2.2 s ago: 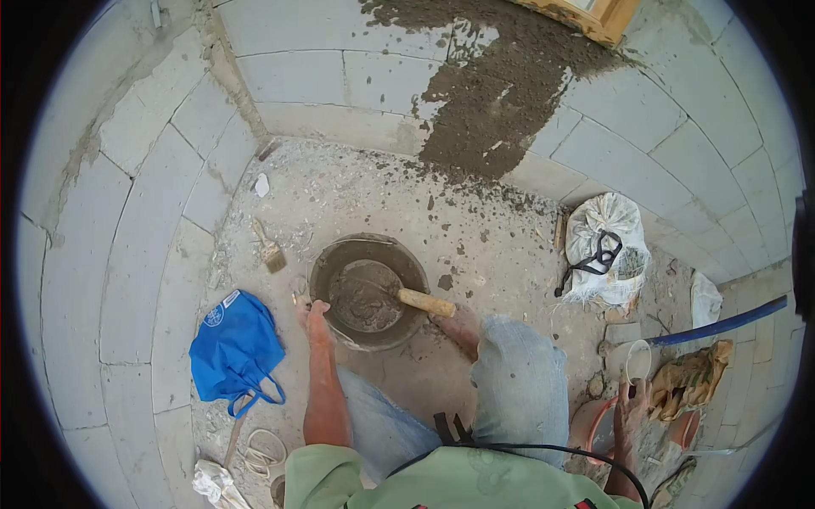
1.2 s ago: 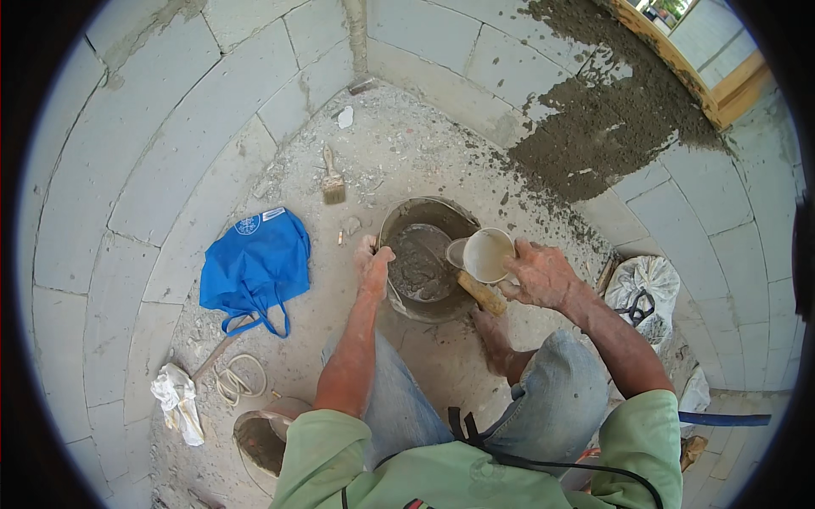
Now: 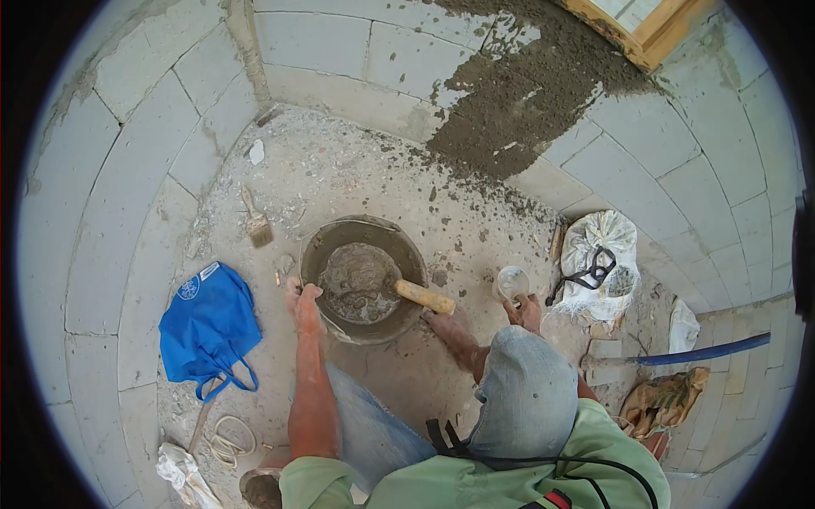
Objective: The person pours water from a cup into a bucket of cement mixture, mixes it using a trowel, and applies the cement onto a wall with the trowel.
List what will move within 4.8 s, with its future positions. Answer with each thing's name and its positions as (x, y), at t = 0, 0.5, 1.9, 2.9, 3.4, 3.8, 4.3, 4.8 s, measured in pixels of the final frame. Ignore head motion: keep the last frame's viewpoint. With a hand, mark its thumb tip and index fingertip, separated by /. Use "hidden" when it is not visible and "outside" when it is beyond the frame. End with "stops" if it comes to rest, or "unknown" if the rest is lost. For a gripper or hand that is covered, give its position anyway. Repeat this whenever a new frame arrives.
white plastic cup: (512, 284) (501, 302) hidden hidden (504, 304) stops
trowel with wooden handle: (395, 285) (395, 285) (386, 306) (380, 296) (391, 254) (380, 282) (396, 303) (380, 239)
left hand: (317, 288)/(309, 284) (321, 286)/(314, 282) (334, 287)/(327, 284) (324, 290)/(317, 283) stops
right hand: (503, 303)/(516, 298) (501, 304)/(509, 289) (418, 326)/(423, 301) (414, 306)/(408, 290) (432, 272)/(423, 257) (413, 290)/(401, 269) (441, 298)/(424, 281) (437, 243)/(410, 223)

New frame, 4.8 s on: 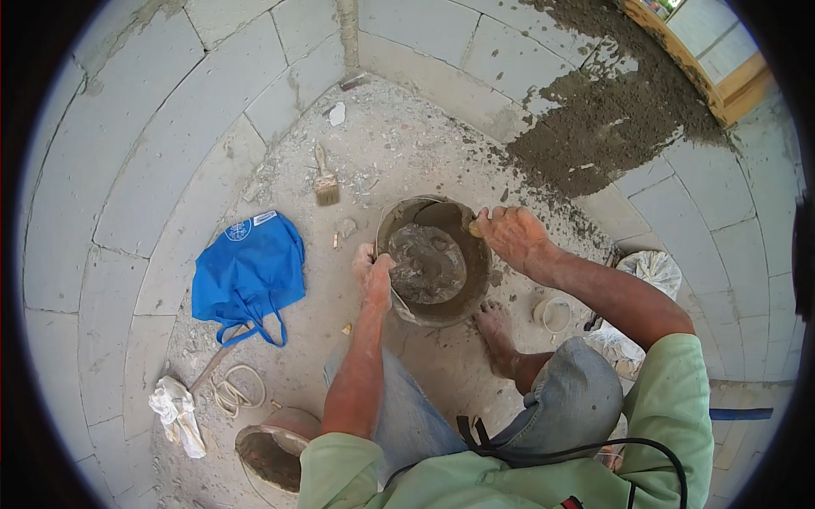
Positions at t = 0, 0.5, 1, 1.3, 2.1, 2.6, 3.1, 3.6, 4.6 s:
trowel with wooden handle: (460, 224) (454, 278) (466, 262) (459, 270) (459, 285) (457, 283) (449, 293) (458, 294) (528, 261)
right hand: (508, 242)/(486, 216) (487, 300)/(489, 280) (504, 284)/(500, 270) (499, 292)/(494, 274) (501, 294)/(489, 276) (495, 300)/(485, 279) (495, 307)/(485, 286) (500, 309)/(491, 290) (550, 299)/(549, 296)

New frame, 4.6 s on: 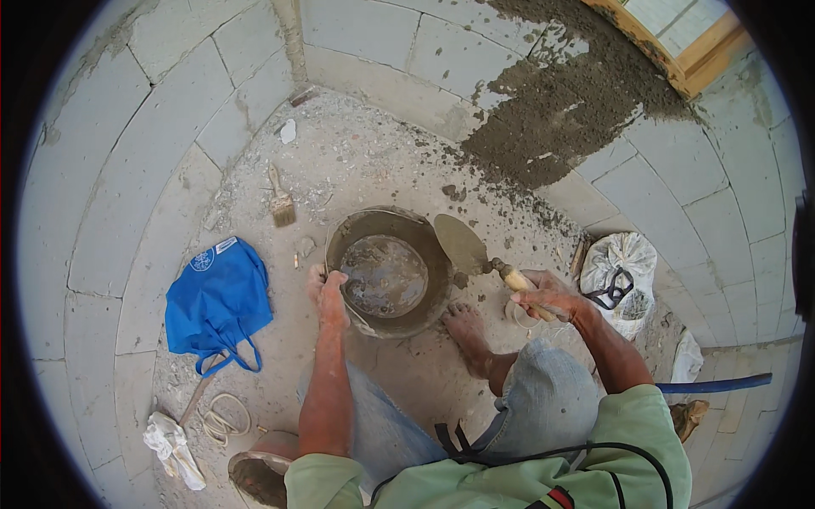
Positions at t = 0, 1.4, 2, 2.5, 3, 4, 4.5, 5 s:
trowel with wooden handle: (488, 262) (439, 252) (408, 289) (413, 255) (425, 287) (437, 278) stops
right hand: (514, 298)/(514, 295) (483, 272)/(471, 252) (445, 304)/(440, 287) (447, 274)/(438, 253) (457, 292)/(445, 275) (472, 298)/(470, 277) stops

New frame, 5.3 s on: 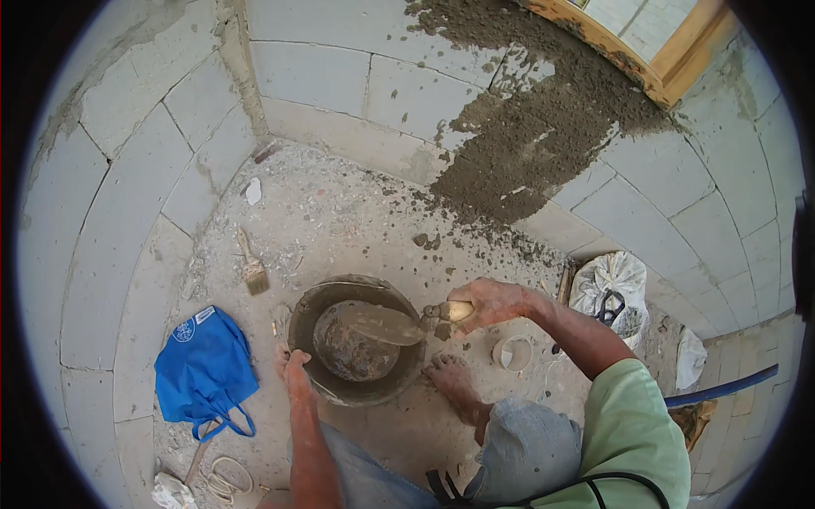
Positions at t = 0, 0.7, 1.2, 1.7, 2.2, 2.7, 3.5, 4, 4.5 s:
trowel with wooden handle: (415, 322) (476, 267) (404, 340) (416, 321) (556, 170) (416, 329) (451, 191) (514, 239) (408, 343)
dark cement-coated bucket: (355, 340) (361, 340) (369, 341) (359, 342) (359, 341) (377, 338) (363, 339) (380, 336) (376, 339)
left hand: (302, 357)/(294, 351) (315, 360)/(305, 354) (329, 363)/(317, 355) (307, 363)/(297, 356) (315, 360)/(305, 354) (338, 355)/(329, 336) (320, 357)/(310, 349) (337, 348)/(330, 339) (335, 351)/(328, 346)
right hand: (459, 334)/(458, 319) (507, 296)/(522, 273) (445, 344)/(434, 326) (471, 326)/(468, 305) (580, 208)/(600, 197) (448, 340)/(441, 323) (504, 194)/(512, 199) (543, 272)/(558, 249) (443, 352)/(437, 333)

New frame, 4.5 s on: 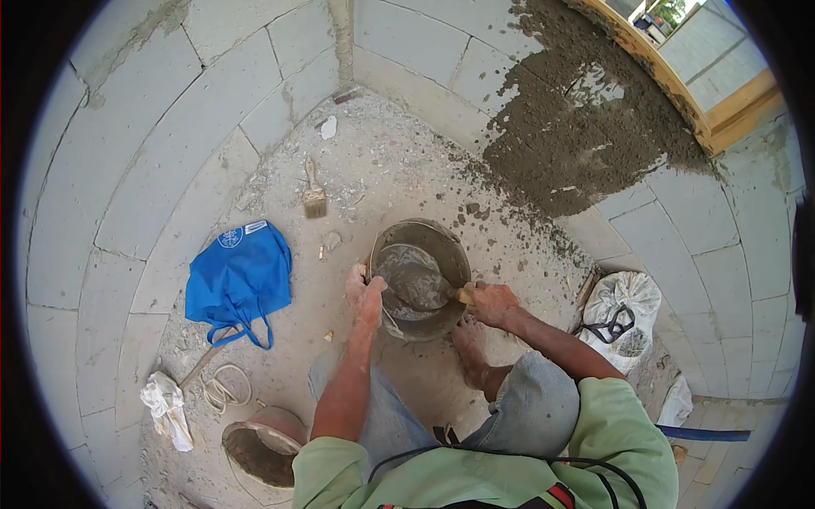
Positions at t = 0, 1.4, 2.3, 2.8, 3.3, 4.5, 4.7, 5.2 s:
trowel with wooden handle: (443, 291) (489, 271) (517, 238) (549, 252) (452, 301) (503, 280) (473, 284) (478, 289)
left hand: (380, 281)/(375, 275) (376, 282)/(370, 272) (362, 281)/(354, 273) (369, 281)/(361, 273) (378, 284)/(371, 275) (377, 280)/(370, 270) (389, 282)/(381, 275) (378, 280)/(371, 272)
right hand: (472, 308)/(470, 290) (518, 296)/(522, 273) (546, 252)/(548, 255) (569, 280)/(583, 270) (479, 317)/(478, 302) (534, 308)/(542, 286) (498, 306)/(498, 287) (513, 317)/(518, 296)

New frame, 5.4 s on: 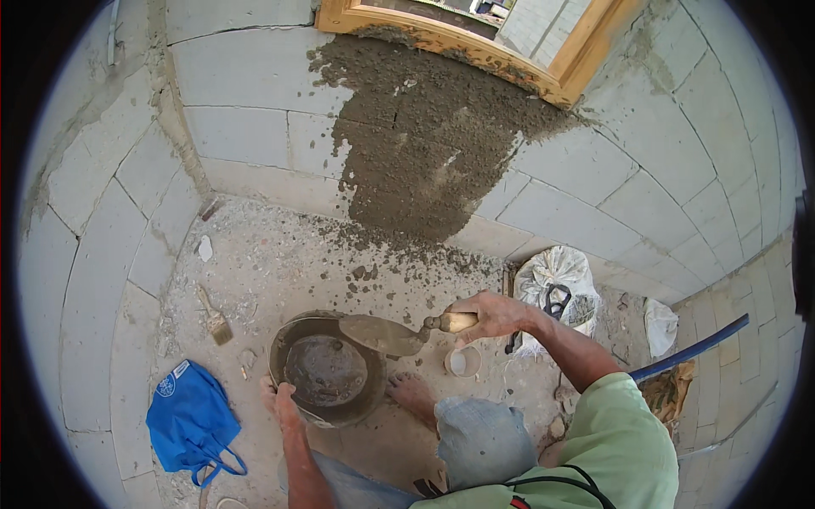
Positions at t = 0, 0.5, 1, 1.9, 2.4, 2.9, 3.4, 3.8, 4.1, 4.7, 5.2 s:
trowel with wooden handle: (414, 333) (511, 236) (374, 350) (460, 132) (440, 321) (382, 318) (303, 303) (299, 343) (296, 333) (284, 313) (306, 331)
dark cement-coated bucket: (327, 369) (335, 365) (335, 370) (331, 365) (329, 366) (304, 362) (289, 339) (284, 338) (281, 330) (282, 337) (276, 342)
left hand: (288, 387)/(278, 384) (298, 383)/(288, 378) (304, 383)/(297, 379) (293, 384)/(285, 380) (294, 389)/(283, 383) (276, 389)/(263, 387) (258, 369)/(247, 368) (247, 360)/(237, 361) (243, 344)/(235, 342) (248, 352)/(239, 352) (241, 364)/(234, 367)
right hand: (456, 341)/(455, 323) (535, 268)/(550, 257) (410, 357)/(395, 339) (484, 161)/(497, 172) (465, 344)/(479, 331) (417, 338)/(417, 317) (336, 303)/(320, 290) (327, 332)/(316, 325) (328, 336)/(317, 327) (309, 319)/(300, 307) (333, 323)/(318, 312)

